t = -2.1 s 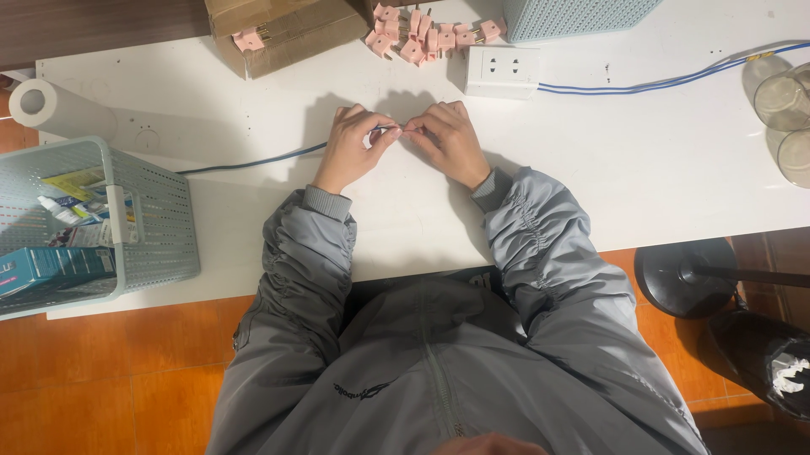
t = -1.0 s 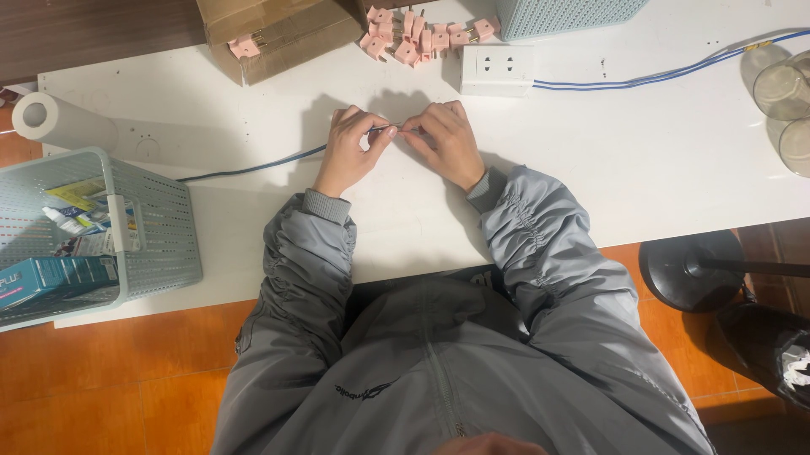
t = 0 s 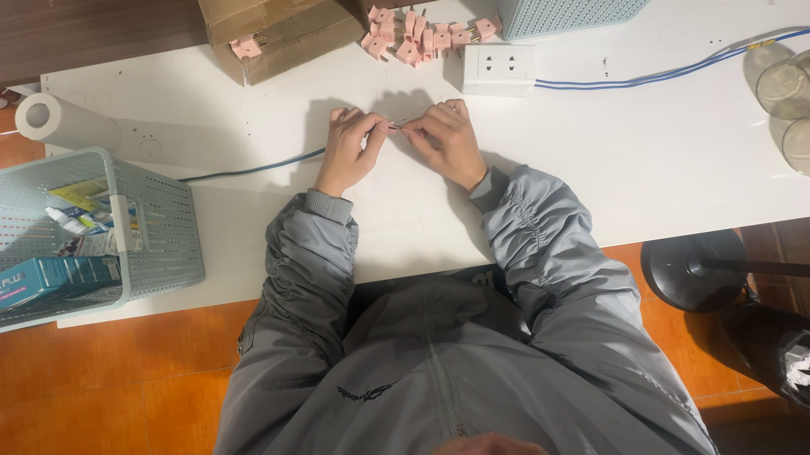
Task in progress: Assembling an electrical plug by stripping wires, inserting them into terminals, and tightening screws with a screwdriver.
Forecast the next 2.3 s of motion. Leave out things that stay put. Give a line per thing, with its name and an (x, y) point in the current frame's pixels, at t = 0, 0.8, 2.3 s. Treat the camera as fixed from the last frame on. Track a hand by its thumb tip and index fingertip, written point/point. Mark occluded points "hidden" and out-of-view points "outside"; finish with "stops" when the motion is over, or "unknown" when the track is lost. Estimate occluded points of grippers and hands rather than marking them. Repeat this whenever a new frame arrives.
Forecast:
small clear screwdriver: hidden (428, 98) (464, 62)
pink electrical plug: (408, 52) (408, 52) (423, 129)
left hand: (388, 124)/(389, 133) (378, 97)/(377, 82) (430, 140)/(418, 128)
right hand: (404, 130)/(405, 128) (442, 107)/(448, 105) (468, 75)/(473, 68)

